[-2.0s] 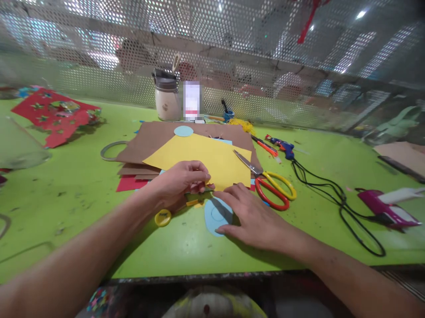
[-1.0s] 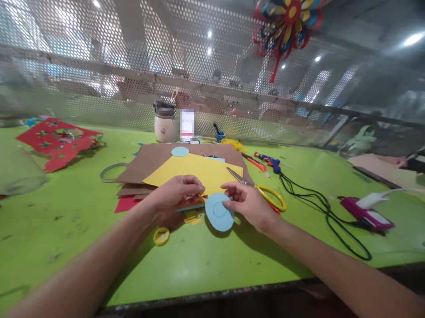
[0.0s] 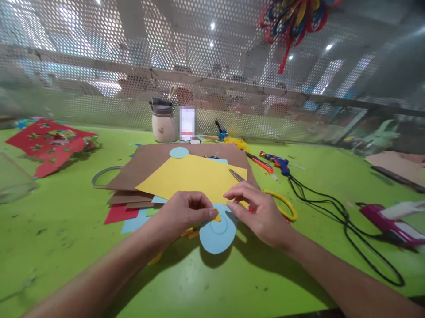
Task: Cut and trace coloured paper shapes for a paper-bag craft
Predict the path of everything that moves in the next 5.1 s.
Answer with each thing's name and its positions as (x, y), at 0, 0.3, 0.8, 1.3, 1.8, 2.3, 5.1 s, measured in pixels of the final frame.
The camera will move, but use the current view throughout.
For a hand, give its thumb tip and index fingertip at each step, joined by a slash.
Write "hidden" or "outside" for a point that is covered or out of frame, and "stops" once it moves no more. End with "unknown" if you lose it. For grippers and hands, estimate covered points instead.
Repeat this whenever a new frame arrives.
light blue paper circle with traced ring: (218, 230) (216, 234) (216, 233) (219, 234) (218, 232) (216, 222) (209, 211)
small yellow paper cutout: (217, 217) (217, 221) (218, 219) (218, 215) (220, 208) (231, 196) (230, 219)
left hand: (222, 211)/(214, 215) (225, 213)/(214, 218) (225, 214)/(215, 217) (221, 207)/(214, 217) (225, 215)/(214, 217) (218, 206)/(208, 209) (209, 197)/(207, 191)
right hand: (231, 205)/(225, 200) (222, 219)/(221, 217) (225, 210)/(222, 212) (219, 218)/(223, 216) (219, 214)/(221, 212) (232, 193)/(232, 196) (285, 160)/(287, 159)

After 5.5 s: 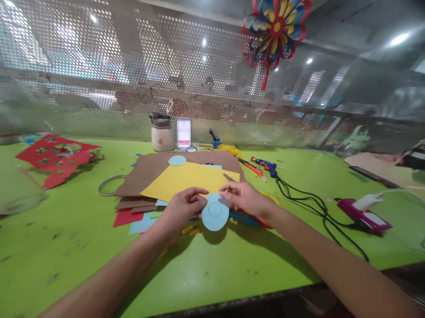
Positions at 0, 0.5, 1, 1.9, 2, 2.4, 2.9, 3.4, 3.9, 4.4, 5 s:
light blue paper circle with traced ring: (215, 212) (225, 203) (221, 199) (205, 195) (205, 195) (206, 197) (210, 200) (214, 200) (216, 200) (212, 208) (208, 209)
small yellow paper cutout: (225, 216) (225, 216) (225, 216) (225, 216) (225, 216) (226, 214) (224, 207) (225, 201) (228, 197) (224, 201) (221, 203)
left hand: (212, 201)/(209, 196) (206, 200)/(207, 198) (205, 190)/(214, 201) (206, 196)/(207, 197) (205, 195)/(206, 199) (207, 196)/(205, 202) (211, 199)/(211, 205) (214, 203)/(221, 200) (216, 204)/(223, 199) (218, 207)/(225, 207) (217, 203)/(219, 211)
right hand: (220, 196)/(219, 196) (226, 194)/(224, 187) (222, 191)/(220, 184) (229, 220)/(228, 214) (228, 219)/(227, 214) (230, 217)/(229, 217) (230, 207)/(236, 205) (227, 200)/(230, 199) (228, 197)/(233, 200) (222, 203)/(228, 208) (221, 205)/(227, 212)

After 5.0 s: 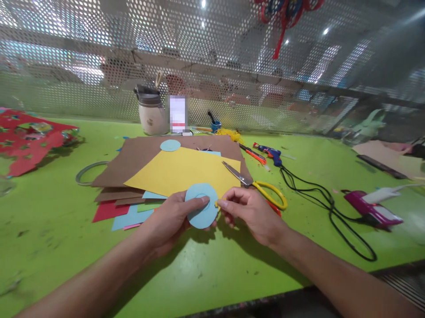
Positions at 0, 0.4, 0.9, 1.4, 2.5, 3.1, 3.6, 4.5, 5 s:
light blue paper circle with traced ring: (202, 206) (201, 209) (202, 210) (200, 210) (202, 215) (199, 214) (200, 215) (203, 216) (204, 217)
left hand: (212, 199)/(215, 207) (217, 203)/(214, 208) (215, 203)/(215, 210) (217, 203)/(214, 210) (218, 202)/(216, 209) (218, 202)/(212, 206) (218, 204)/(213, 208) (212, 204)/(213, 211) (202, 185)/(210, 201)
right hand: (217, 203)/(224, 209) (212, 209)/(222, 211) (215, 208)/(223, 208) (217, 206)/(223, 209) (217, 202)/(222, 209) (226, 192)/(224, 205) (224, 200)/(224, 208) stops

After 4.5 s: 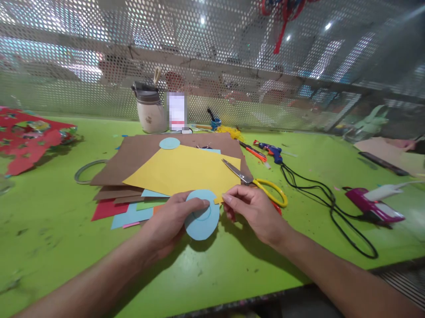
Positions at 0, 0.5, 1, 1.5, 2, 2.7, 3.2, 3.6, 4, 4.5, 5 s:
light blue paper circle with traced ring: (202, 215) (203, 216) (180, 189) (187, 194) (197, 197) (194, 188) (196, 191) (195, 190) (197, 189) (178, 174) (193, 209)
small yellow paper cutout: (218, 201) (220, 199) (221, 201) (214, 205) (214, 197) (211, 194) (218, 191) (216, 193) (213, 195) (210, 198) (200, 201)
left hand: (212, 202)/(212, 209) (202, 183)/(210, 200) (187, 179)/(189, 176) (191, 182)/(192, 183) (194, 184)/(207, 187) (191, 179)/(208, 177) (191, 179)/(204, 174) (190, 179)/(204, 175) (191, 179)/(206, 173) (174, 167)/(182, 162) (198, 190)/(198, 202)
right hand: (223, 197)/(224, 207) (225, 196)/(226, 205) (225, 198)/(227, 206) (216, 202)/(221, 210) (213, 188)/(217, 193) (210, 200)/(213, 205) (210, 200)/(209, 192) (209, 199)/(209, 201) (208, 203)/(203, 204) (210, 198)/(217, 206) (197, 206)/(206, 209)

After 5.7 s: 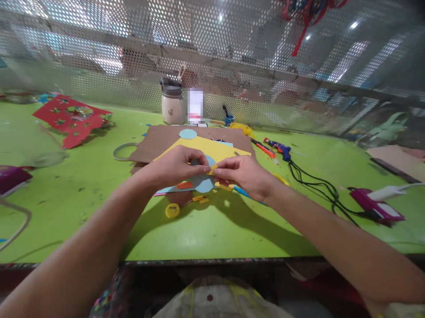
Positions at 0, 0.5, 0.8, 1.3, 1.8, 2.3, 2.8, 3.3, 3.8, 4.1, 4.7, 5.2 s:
light blue paper circle with traced ring: (204, 175) (189, 160) (191, 161) (191, 159) (193, 164) (199, 169) (205, 179) (216, 197) (214, 193) (215, 194) (220, 197) (221, 185)
small yellow paper cutout: (211, 170) (195, 151) (196, 152) (195, 150) (199, 156) (205, 161) (211, 171) (222, 189) (222, 187) (221, 185) (228, 189) (235, 176)
left hand: (209, 169)/(206, 173) (193, 152)/(190, 154) (195, 152)/(193, 156) (193, 151)/(192, 155) (198, 155)/(196, 159) (205, 162)/(201, 164) (211, 171)/(208, 174) (226, 189)/(222, 190) (224, 183)/(220, 186) (223, 188)/(219, 187) (228, 189)/(226, 193) (223, 185)/(226, 178)
right hand: (213, 172)/(214, 174) (208, 203)/(209, 205) (210, 202)/(210, 206) (203, 186)/(206, 190) (211, 192)/(212, 197) (217, 209)/(214, 214) (241, 192)/(238, 197) (232, 192)/(230, 193) (227, 190)/(228, 194) (232, 191)/(227, 191) (229, 186)/(229, 187) (236, 175)/(238, 180)

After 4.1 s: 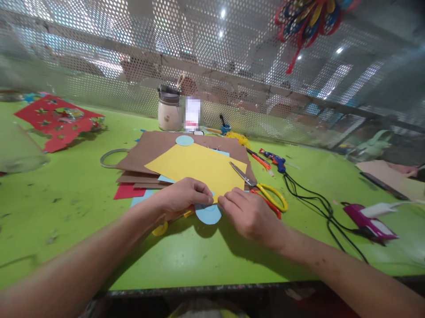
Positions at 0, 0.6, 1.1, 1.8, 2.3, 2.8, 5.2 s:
light blue paper circle with traced ring: (209, 210) (213, 214) (215, 200) (203, 186) (203, 185) (194, 176) (157, 168)
small yellow paper cutout: (215, 201) (223, 204) (230, 190) (235, 220) (231, 210) stops
left hand: (217, 203)/(213, 202) (223, 205)/(220, 209) (217, 200)/(221, 192) (207, 184)/(208, 173) (209, 180)/(207, 170) (198, 171)/(197, 163) (159, 159)/(159, 155)
right hand: (227, 207)/(221, 205) (223, 201)/(223, 202) (231, 189)/(233, 195) (236, 218)/(238, 226) (232, 207)/(234, 213) (246, 193)/(244, 198) (228, 184)/(222, 187)

